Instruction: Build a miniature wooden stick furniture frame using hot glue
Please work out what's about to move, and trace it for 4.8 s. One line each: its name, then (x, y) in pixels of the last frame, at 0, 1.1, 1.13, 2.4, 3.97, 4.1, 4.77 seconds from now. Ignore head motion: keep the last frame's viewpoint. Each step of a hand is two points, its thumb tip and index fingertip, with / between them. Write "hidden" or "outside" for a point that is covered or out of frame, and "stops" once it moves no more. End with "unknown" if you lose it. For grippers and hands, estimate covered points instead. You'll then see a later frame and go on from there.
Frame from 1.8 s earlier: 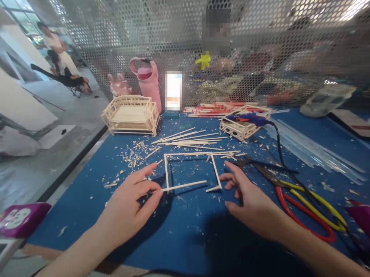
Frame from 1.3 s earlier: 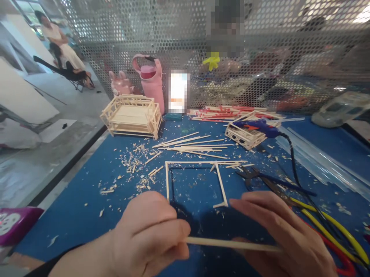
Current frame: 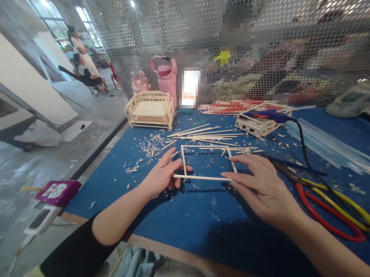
thin wooden stick: (202, 178) (203, 177) (205, 173) (223, 235) (232, 223) (237, 225) (239, 221)
red and yellow handled scissors: (309, 191) (309, 191) (309, 191) (305, 185) hidden (311, 241) (297, 243)
left hand: (182, 158)/(176, 148) (177, 154)/(178, 152) (175, 152)/(176, 151) (241, 223)/(239, 224) (254, 231)/(250, 212) (253, 231)/(254, 212) (248, 221)/(257, 227)
right hand: (234, 179)/(222, 176) (238, 176)/(227, 176) (240, 175)/(229, 175) (314, 199)/(300, 181) unknown

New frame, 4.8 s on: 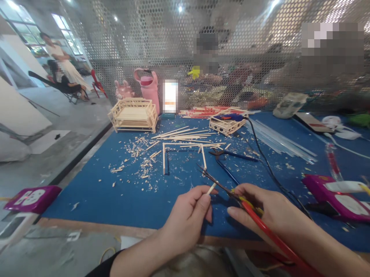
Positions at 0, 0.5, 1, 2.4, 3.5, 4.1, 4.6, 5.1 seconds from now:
thin wooden stick: (206, 195) (213, 198) (214, 199) (193, 177) (184, 167) (184, 169) stops
red and yellow handled scissors: (246, 205) (246, 210) (246, 208) (258, 168) (270, 169) stops
left hand: (211, 193)/(219, 199) (216, 197)/(222, 211) (213, 202)/(213, 226) (192, 178)/(200, 170) (165, 170)/(169, 168) (166, 172)/(168, 166) (165, 169)/(169, 169) (167, 169)/(166, 167)
right hand: (227, 205)/(235, 206) (231, 212)/(225, 200) (248, 216)/(228, 195) (249, 162)/(251, 164) (203, 167)/(199, 172) stops

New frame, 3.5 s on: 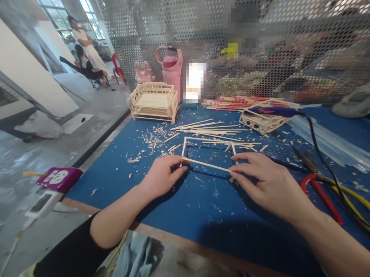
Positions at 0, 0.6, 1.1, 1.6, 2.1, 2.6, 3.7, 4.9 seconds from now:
thin wooden stick: (208, 165) (208, 168) (210, 168) (207, 169) (210, 171) (211, 172) (206, 178) (249, 226)
left hand: (185, 167)/(190, 164) (186, 168)/(188, 161) (186, 166)/(189, 165) (188, 166)/(186, 163) (193, 166)/(186, 161) (192, 164)/(187, 161) (187, 159)/(186, 151) (190, 155)/(191, 142)
right hand: (234, 170)/(228, 174) (234, 172)/(229, 177) (235, 171)/(230, 175) (234, 170)/(227, 176) (255, 165)/(249, 159) (234, 170)/(235, 179) (255, 188)/(247, 195) (260, 237)/(256, 245)

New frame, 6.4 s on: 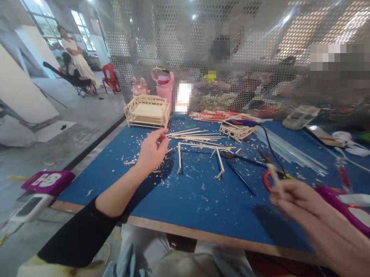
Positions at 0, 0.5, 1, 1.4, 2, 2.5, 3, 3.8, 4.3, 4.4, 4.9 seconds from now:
thin wooden stick: (278, 187) (205, 156) (196, 170) (195, 168) (196, 168) (197, 166) stops
left hand: (166, 139)/(169, 131) (183, 170)/(186, 158) (178, 168)/(182, 162) (179, 170)/(181, 163) (179, 169)/(182, 166) (178, 167)/(182, 167) (179, 165)/(181, 166) stops
right hand: (283, 203)/(274, 200) (211, 160)/(203, 160) (208, 169)/(203, 172) (208, 168)/(203, 172) (207, 168)/(203, 171) (208, 167)/(202, 165) (220, 173)/(217, 162) (217, 171)/(214, 167) (217, 171)/(213, 167) (217, 170)/(213, 167) (217, 173)/(212, 162)

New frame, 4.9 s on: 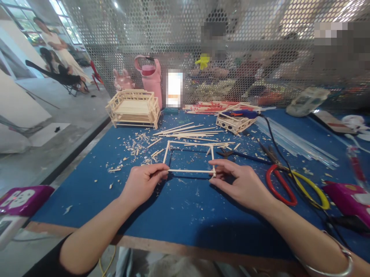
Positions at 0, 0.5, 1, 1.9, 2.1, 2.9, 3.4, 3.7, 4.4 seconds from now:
blue hot glue gun: (246, 113) (246, 113) (246, 113) (246, 113) (246, 113) (237, 113) (238, 114) (236, 113) (267, 94)
small wooden stick furniture panel: (235, 122) (235, 122) (235, 122) (235, 122) (235, 122) (235, 122) (235, 122) (231, 124) (226, 129)
left hand: (166, 170)/(170, 171) (166, 171)/(169, 171) (166, 171)/(170, 171) (139, 159)/(139, 147) (141, 155)/(139, 147) (152, 140)/(153, 134) (155, 145)/(158, 142) stops
right hand: (212, 178)/(206, 165) (213, 175)/(210, 174) (213, 179)/(209, 175) (244, 159)/(239, 146) (241, 153)/(240, 144) (233, 116)/(236, 112) (230, 115)/(232, 111) (228, 114)/(229, 110) (247, 106)/(252, 109)

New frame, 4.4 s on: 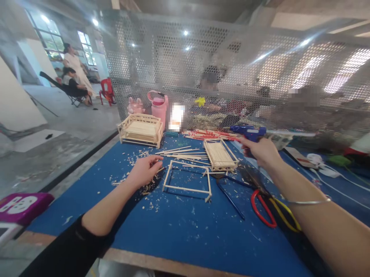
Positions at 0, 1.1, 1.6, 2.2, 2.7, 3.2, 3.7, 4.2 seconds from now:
blue hot glue gun: (250, 132) (242, 140) (259, 135) (273, 194) (251, 192) (247, 191) (246, 191) (241, 183)
small wooden stick furniture panel: (220, 155) (222, 146) stops
left hand: (162, 162)/(163, 161) (165, 165)/(166, 165) (164, 165)/(165, 165) (168, 165)/(168, 163) (172, 170)/(172, 165) stops
right hand: (236, 139)/(240, 142) (234, 145)/(236, 146) (246, 142)/(248, 141) (275, 209)/(284, 230) (251, 205)/(267, 220) (243, 202)/(267, 220) (243, 202)/(269, 220) (236, 196)/(265, 221)

